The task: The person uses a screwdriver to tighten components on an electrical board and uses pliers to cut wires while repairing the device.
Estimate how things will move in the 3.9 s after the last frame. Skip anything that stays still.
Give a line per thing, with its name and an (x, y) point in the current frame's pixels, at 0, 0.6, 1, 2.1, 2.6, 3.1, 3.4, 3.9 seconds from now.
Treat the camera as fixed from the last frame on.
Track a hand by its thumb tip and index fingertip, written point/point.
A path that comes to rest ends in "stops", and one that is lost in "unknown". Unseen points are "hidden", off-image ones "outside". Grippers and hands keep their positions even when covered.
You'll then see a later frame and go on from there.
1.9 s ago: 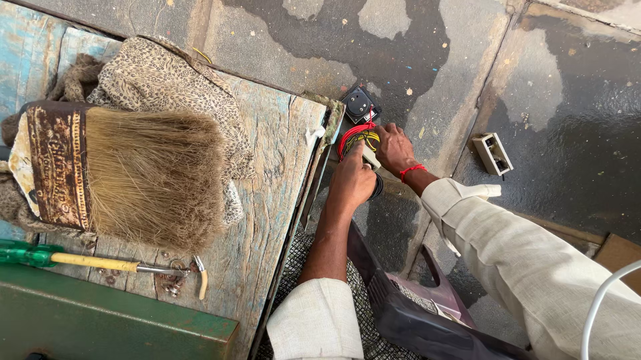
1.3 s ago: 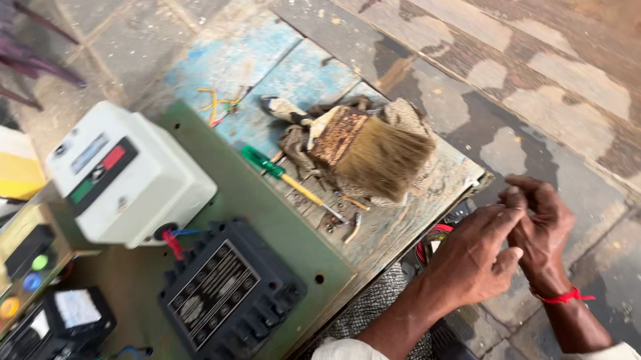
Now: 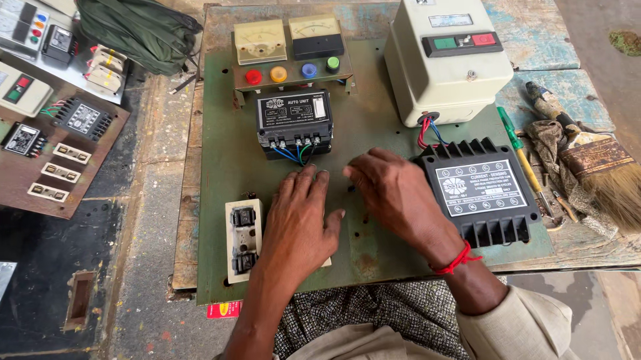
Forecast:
green-handled screwdriver with yellow shaft: (521, 155) (521, 155) (521, 155) hidden (365, 141) (331, 165) (329, 174) (323, 183)
left hand: (338, 213)/(319, 172) (332, 214)/(306, 180) (316, 219)/(315, 181) (318, 184)/(318, 165) (345, 217)/(340, 182) (329, 201)/(332, 190) stops
right hand: (350, 169)/(359, 164) (377, 160)/(385, 137) (378, 198)/(378, 184) unknown

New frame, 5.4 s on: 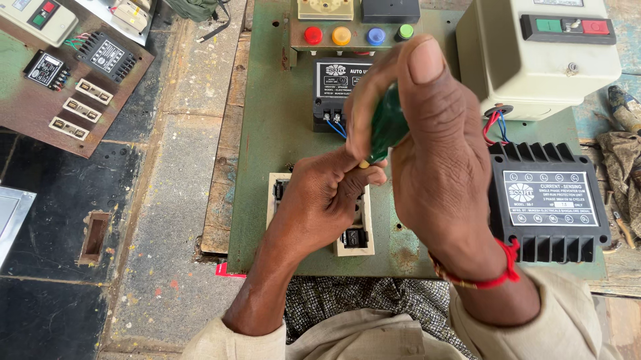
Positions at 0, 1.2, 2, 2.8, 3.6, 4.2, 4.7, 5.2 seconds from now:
green-handled screwdriver with yellow shaft: (381, 142) (400, 121) (401, 116) (398, 130) (416, 128) (385, 144) (384, 143) (404, 136)
left hand: (379, 172)/(383, 159) (376, 170)/(383, 148) (373, 170)/(381, 155) (370, 172)/(372, 161) (373, 179)/(382, 164) (376, 184)/(373, 173) (377, 177)/(368, 174) (379, 178)/(376, 166)
right hand: (443, 69)/(373, 137) (471, 25)/(382, 129) (469, 28)/(378, 126) (463, 21)/(391, 103) (462, 44)/(402, 144) (443, 46)/(384, 138) (457, 49)/(389, 143) (443, 46)/(396, 139)

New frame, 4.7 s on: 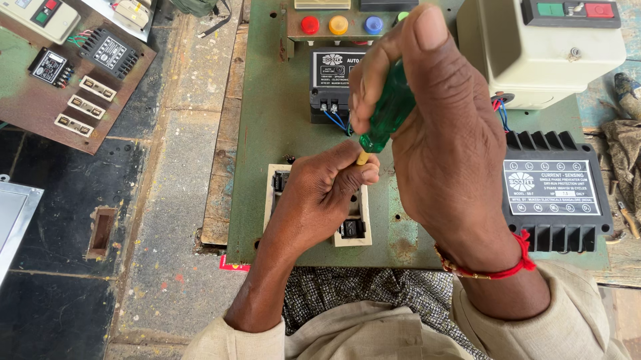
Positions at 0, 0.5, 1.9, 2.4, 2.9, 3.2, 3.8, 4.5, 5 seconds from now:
green-handled screwdriver with yellow shaft: (379, 132) (398, 125) (411, 101) (416, 105) (404, 116) (410, 108) (396, 123) (408, 117) (401, 116)
left hand: (376, 171)/(367, 167) (377, 171)/(375, 159) (378, 165)/(374, 155) (379, 167)/(380, 150) (379, 164)/(377, 149) (379, 167)/(381, 152) (381, 166)/(375, 153) stops
right hand: (450, 35)/(385, 134) (435, 31)/(392, 130) (448, 11)/(405, 104) (456, 1)/(406, 130) (458, 17)/(393, 125) (460, 23)/(394, 124) (459, 23)/(400, 113) (461, 20)/(397, 141) (482, 15)/(400, 126)

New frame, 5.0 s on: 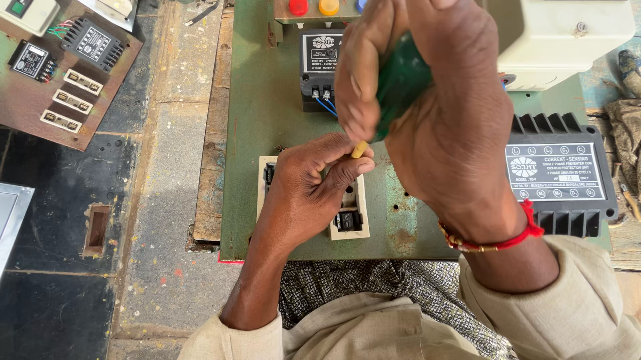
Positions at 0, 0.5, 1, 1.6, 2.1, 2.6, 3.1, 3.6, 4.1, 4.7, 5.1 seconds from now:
green-handled screwdriver with yellow shaft: (391, 108) (386, 112) (406, 111) (372, 126) (404, 100) (405, 97) (392, 118) (375, 127) (388, 119) (391, 117) (446, 80)
left hand: (371, 163)/(369, 148) (370, 164)/(367, 150) (372, 168)/(372, 152) (373, 164)/(368, 156) (374, 162)/(365, 156) (374, 170)/(366, 153) (368, 170)/(363, 149) (366, 167)/(356, 157) (369, 168)/(362, 154) (364, 166)/(360, 153) (338, 136)/(341, 135)
right hand: outside/(391, 119) outside/(386, 129) (439, 3)/(389, 130) (412, 24)/(383, 136) outside/(396, 119) outside/(396, 113) (477, 30)/(392, 88) (381, 121)/(369, 43) (358, 136)/(400, 35) (380, 114)/(426, 21) (477, 45)/outside

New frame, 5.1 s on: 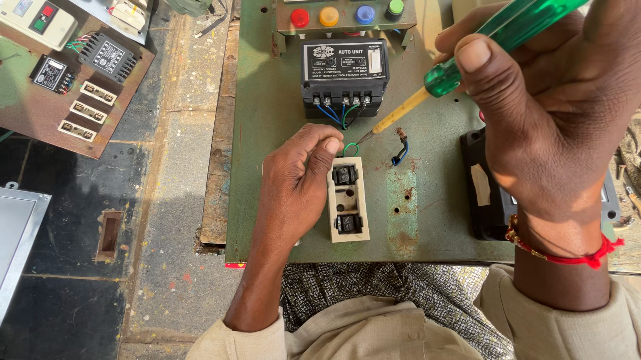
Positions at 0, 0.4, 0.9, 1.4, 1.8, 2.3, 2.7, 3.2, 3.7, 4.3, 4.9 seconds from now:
green-handled screwdriver with yellow shaft: (439, 82) (416, 94) (408, 112) (423, 141) (446, 129) (397, 168) (443, 159) (445, 164) (435, 183) (458, 126) (398, 87)
left hand: (337, 138)/(341, 138) (338, 144)/(340, 142) (346, 157)/(349, 153) (339, 168)/(353, 146) (338, 171)/(354, 144) (338, 173)/(352, 145) (340, 171)/(351, 140) (341, 169)/(358, 127) (337, 166)/(352, 125) (355, 162)/(363, 148) (351, 160)/(356, 154)
right hand: (466, 49)/outside (426, 67)/(475, 2) (421, 81)/(457, 49) (465, 123)/(494, 116) (484, 106)/(524, 94) (422, 178)/(460, 173) (484, 152)/(532, 153) (483, 160)/(517, 162) (463, 195)/(503, 197) (480, 103)/(549, 62) (369, 80)/outside

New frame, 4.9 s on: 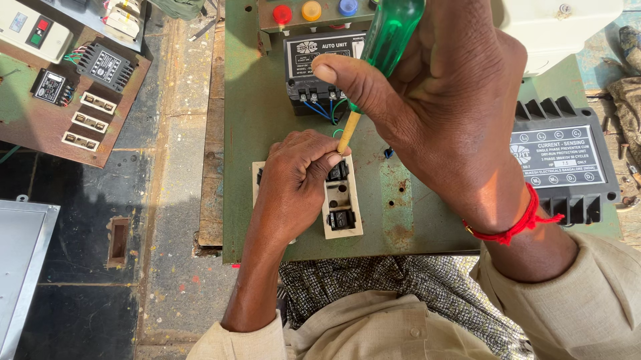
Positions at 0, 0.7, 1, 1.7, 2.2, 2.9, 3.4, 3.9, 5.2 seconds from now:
green-handled screwdriver with yellow shaft: (371, 78) (353, 120) (349, 117) (346, 120) (358, 122) (344, 112) (341, 112) (341, 115) (348, 121)
left hand: (340, 155)/(345, 148) (348, 157)/(353, 133) (350, 155)/(349, 142) (347, 153)/(350, 144) (353, 155)/(350, 141) (347, 154)/(350, 143) (350, 160)/(349, 144) (351, 160)/(352, 142) (349, 161)/(351, 147)
right hand: (341, 73)/outside (337, 151)/(321, 111) (323, 151)/(328, 120) (325, 157)/(325, 135) (321, 154)/(325, 139) (319, 147)/(316, 132) (319, 151)/(316, 136) (318, 152)/(318, 138) (320, 161)/(328, 137)

